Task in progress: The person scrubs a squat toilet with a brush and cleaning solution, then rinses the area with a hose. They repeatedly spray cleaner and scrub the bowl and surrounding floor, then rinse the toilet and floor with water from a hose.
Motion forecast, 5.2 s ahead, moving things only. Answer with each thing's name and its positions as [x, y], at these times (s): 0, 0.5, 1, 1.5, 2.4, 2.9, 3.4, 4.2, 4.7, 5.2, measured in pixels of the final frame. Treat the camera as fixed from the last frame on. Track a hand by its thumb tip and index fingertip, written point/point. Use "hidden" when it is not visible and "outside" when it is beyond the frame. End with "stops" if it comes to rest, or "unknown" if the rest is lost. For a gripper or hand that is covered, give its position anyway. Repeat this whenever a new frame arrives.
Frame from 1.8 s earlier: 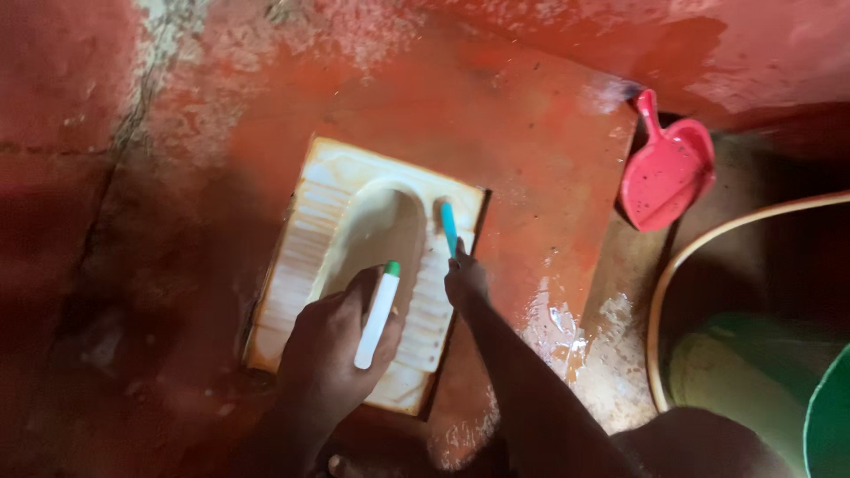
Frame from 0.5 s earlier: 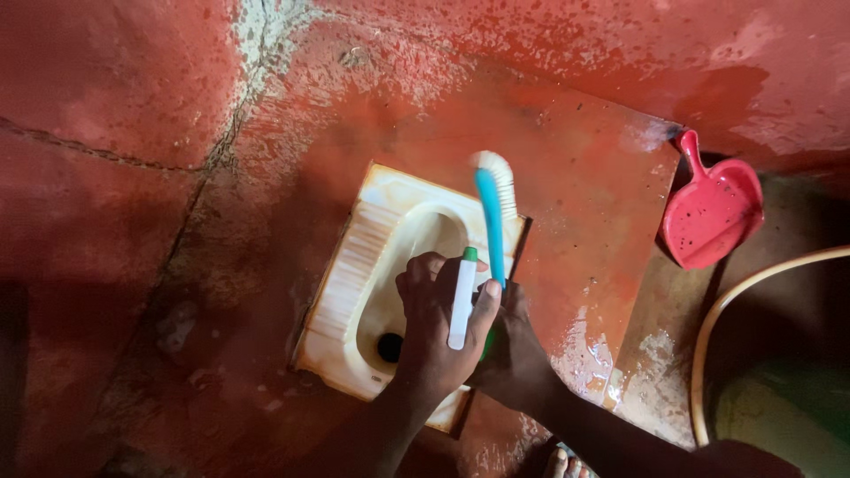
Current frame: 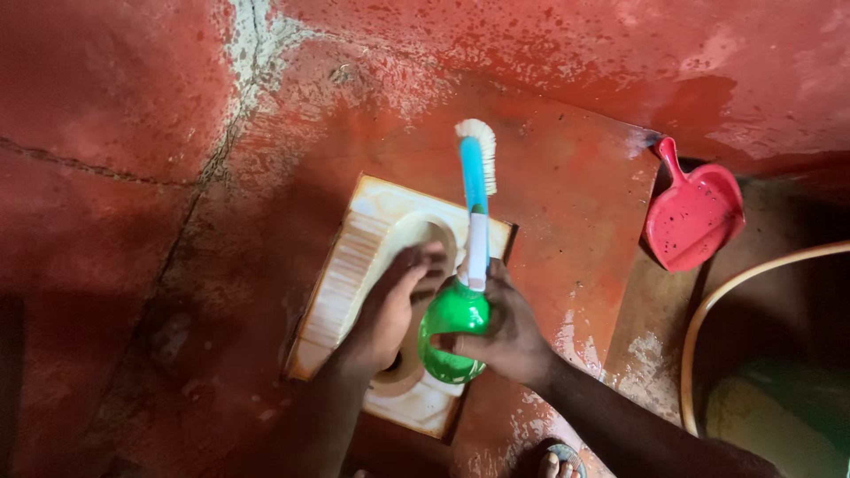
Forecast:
blue scrub brush with white bristles: [474, 186] [422, 221] [420, 240] [448, 243] [476, 233] [500, 248] [440, 251] [440, 224] [380, 212] [410, 232]
green spray bottle with white head: [460, 312] [435, 343] [585, 281] [644, 313] [605, 330] [595, 339] [587, 339] [596, 339] [579, 338] [554, 328]
left hand: [424, 268]/[443, 250] [437, 278]/[455, 276] [401, 272]/[405, 282] [444, 262]/[434, 269] [473, 253]/[466, 262] [486, 262]/[480, 271] [441, 271]/[437, 281] [426, 243]/[422, 258] [389, 229]/[388, 246] [391, 242]/[384, 257]
right hand: [443, 350]/[447, 293] [426, 388]/[418, 325] [579, 314]/[573, 268] [650, 301]/[635, 286] [601, 308]/[619, 264] [591, 321]/[584, 316] [595, 330]/[596, 295] [590, 332]/[606, 292] [573, 332]/[586, 284] [531, 310]/[532, 267]

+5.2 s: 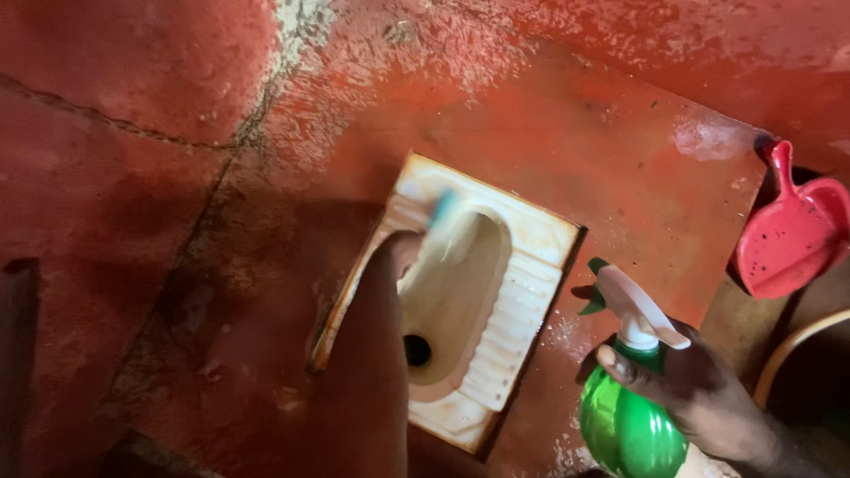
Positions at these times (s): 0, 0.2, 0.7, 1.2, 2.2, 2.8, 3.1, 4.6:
blue scrub brush with white bristles: [437, 215] [431, 242] [422, 217] [390, 181] [413, 197] [412, 192] [421, 198] [443, 202]
green spray bottle with white head: [634, 382] [628, 373] [558, 292] [595, 304] [564, 347] [547, 334] [550, 362] [552, 343]
left hand: [415, 227]/[407, 243] [424, 249]/[415, 265] [402, 226]/[394, 245] [396, 209]/[391, 229] [409, 213]/[405, 225] [407, 208]/[400, 219] [408, 213]/[407, 225] [421, 227]/[423, 226]
right hand: [601, 355]/[600, 288] [597, 350]/[600, 279] [527, 274]/[533, 241] [551, 282]/[554, 247] [533, 317]/[528, 296] [518, 302]/[514, 278] [523, 324]/[522, 293] [526, 300]/[529, 275]

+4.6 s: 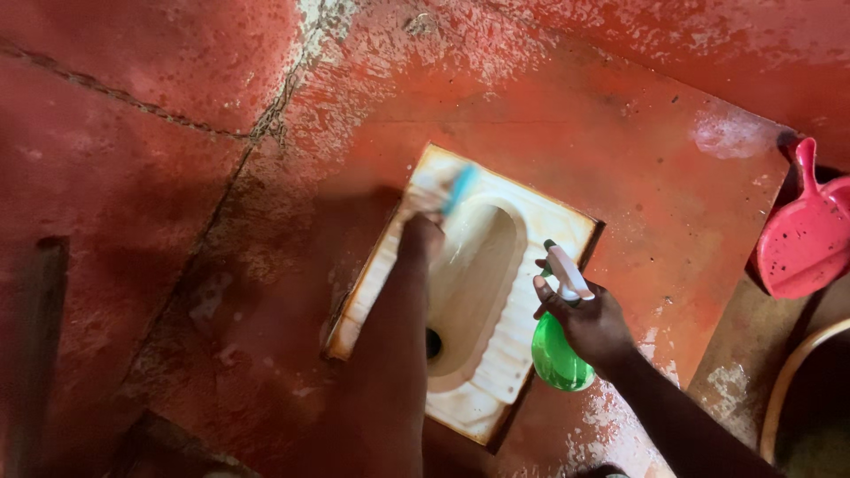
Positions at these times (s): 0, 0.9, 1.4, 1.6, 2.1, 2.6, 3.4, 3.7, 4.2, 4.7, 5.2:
blue scrub brush with white bristles: [457, 193] [481, 209] [416, 207] [441, 214] [442, 229] hidden hidden [441, 251] [428, 243] [382, 260] [417, 266]
green spray bottle with white head: [563, 327] [571, 322] [585, 331] [578, 331] [575, 329] [585, 325] [574, 339] [574, 341] [568, 350] [562, 350] [550, 369]
left hand: [435, 217]/[438, 216] [456, 228]/[454, 230] [404, 227]/[404, 227] [408, 224]/[407, 224] [420, 238]/[418, 235] [440, 242]/[437, 242] [442, 241]/[441, 245] [416, 246]/[411, 249] [405, 261]/[395, 271] [374, 281]/[366, 275] [403, 279]/[394, 277]
right hand: [538, 283]/[541, 261] [547, 278]/[552, 267] [553, 290]/[555, 277] [548, 291]/[551, 277] [539, 294]/[544, 279] [553, 290]/[558, 271] [531, 307]/[538, 292] [530, 306]/[539, 291] [525, 316]/[536, 323] [521, 316]/[524, 301] [508, 335]/[510, 303]

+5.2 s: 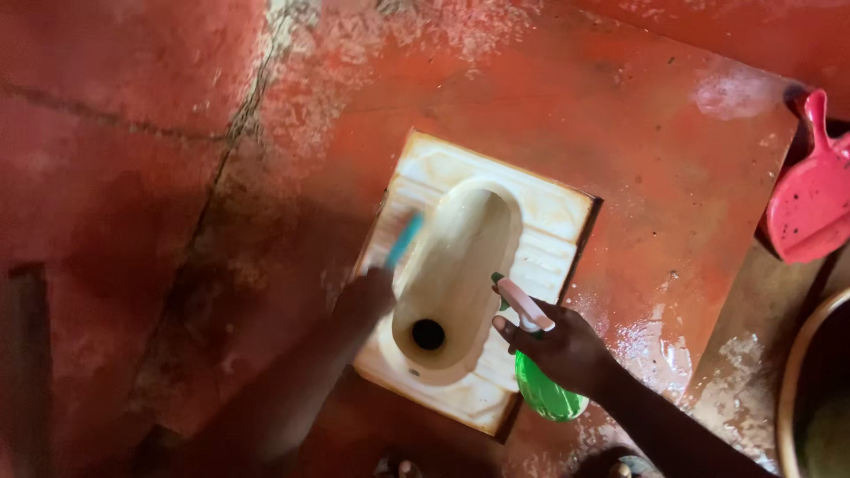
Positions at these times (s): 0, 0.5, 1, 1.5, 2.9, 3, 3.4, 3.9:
blue scrub brush with white bristles: [401, 246] [386, 245] [413, 193] [404, 185] [396, 197] [396, 198] [411, 222] [382, 216]
green spray bottle with white head: [545, 360] [553, 355] [550, 346] [560, 334] [526, 326] [526, 326] [524, 338] [521, 344]
left hand: [387, 262]/[378, 258] [376, 267]/[364, 264] [406, 219]/[389, 199] [409, 212]/[401, 212] [393, 236]/[391, 204] [391, 234]/[386, 207] [383, 255]/[382, 220] [373, 263]/[371, 229]
right hand: [499, 327]/[500, 288] [506, 322]/[507, 286] [503, 315]/[505, 277] [515, 300]/[515, 266] [490, 289]/[500, 255] [490, 289]/[499, 257] [486, 301]/[495, 263] [484, 307]/[494, 271]

